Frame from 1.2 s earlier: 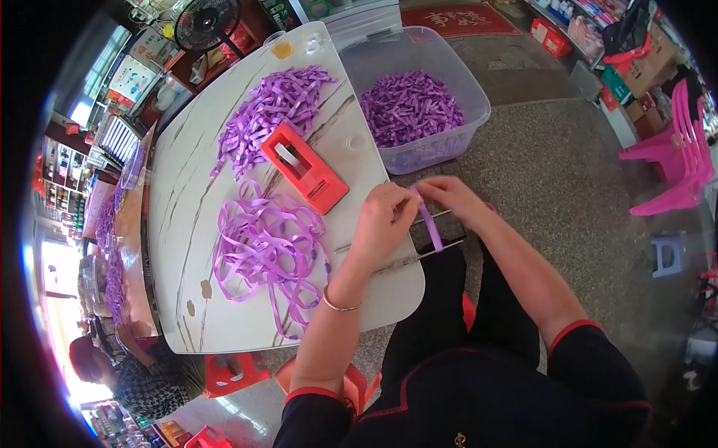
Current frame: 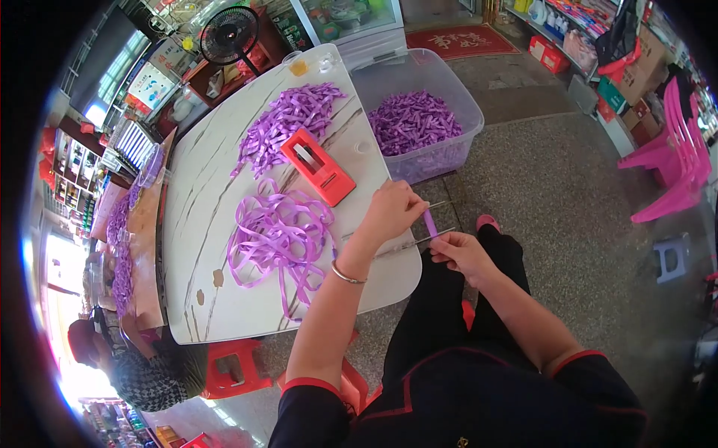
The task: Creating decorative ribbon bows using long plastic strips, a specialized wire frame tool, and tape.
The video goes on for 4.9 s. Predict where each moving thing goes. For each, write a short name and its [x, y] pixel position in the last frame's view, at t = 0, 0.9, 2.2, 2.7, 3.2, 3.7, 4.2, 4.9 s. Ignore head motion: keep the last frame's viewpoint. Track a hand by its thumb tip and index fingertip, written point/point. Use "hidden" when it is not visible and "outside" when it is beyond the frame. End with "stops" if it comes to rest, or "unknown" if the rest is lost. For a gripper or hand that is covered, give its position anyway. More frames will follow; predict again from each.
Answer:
piece of clear tape: hidden hidden hidden hidden hidden [386, 185] [429, 222] [434, 226]
left hand: [425, 207]/[418, 208] [422, 254]/[429, 247] [430, 267]/[440, 242] [430, 266]/[446, 239] [428, 268]/[438, 246] [426, 269]/[434, 246] [429, 264]/[440, 239] [428, 265]/[443, 236]
right hand: [433, 241]/[434, 246] [444, 252]/[456, 264] [341, 185]/[349, 187] [345, 186]/[343, 158] [346, 182]/[330, 168] [392, 183]/[374, 132] [432, 220]/[402, 178] [435, 219]/[414, 181]

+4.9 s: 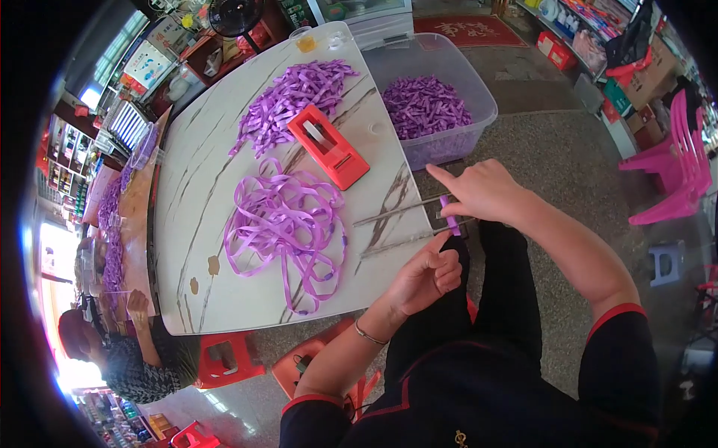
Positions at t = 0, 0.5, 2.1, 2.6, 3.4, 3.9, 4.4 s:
right hand: [450, 208]/[430, 167] [438, 210]/[422, 211] [458, 207]/[449, 214] [449, 214]/[447, 219] [443, 214]/[434, 223] [437, 218]/[456, 218] [443, 217]/[432, 221]

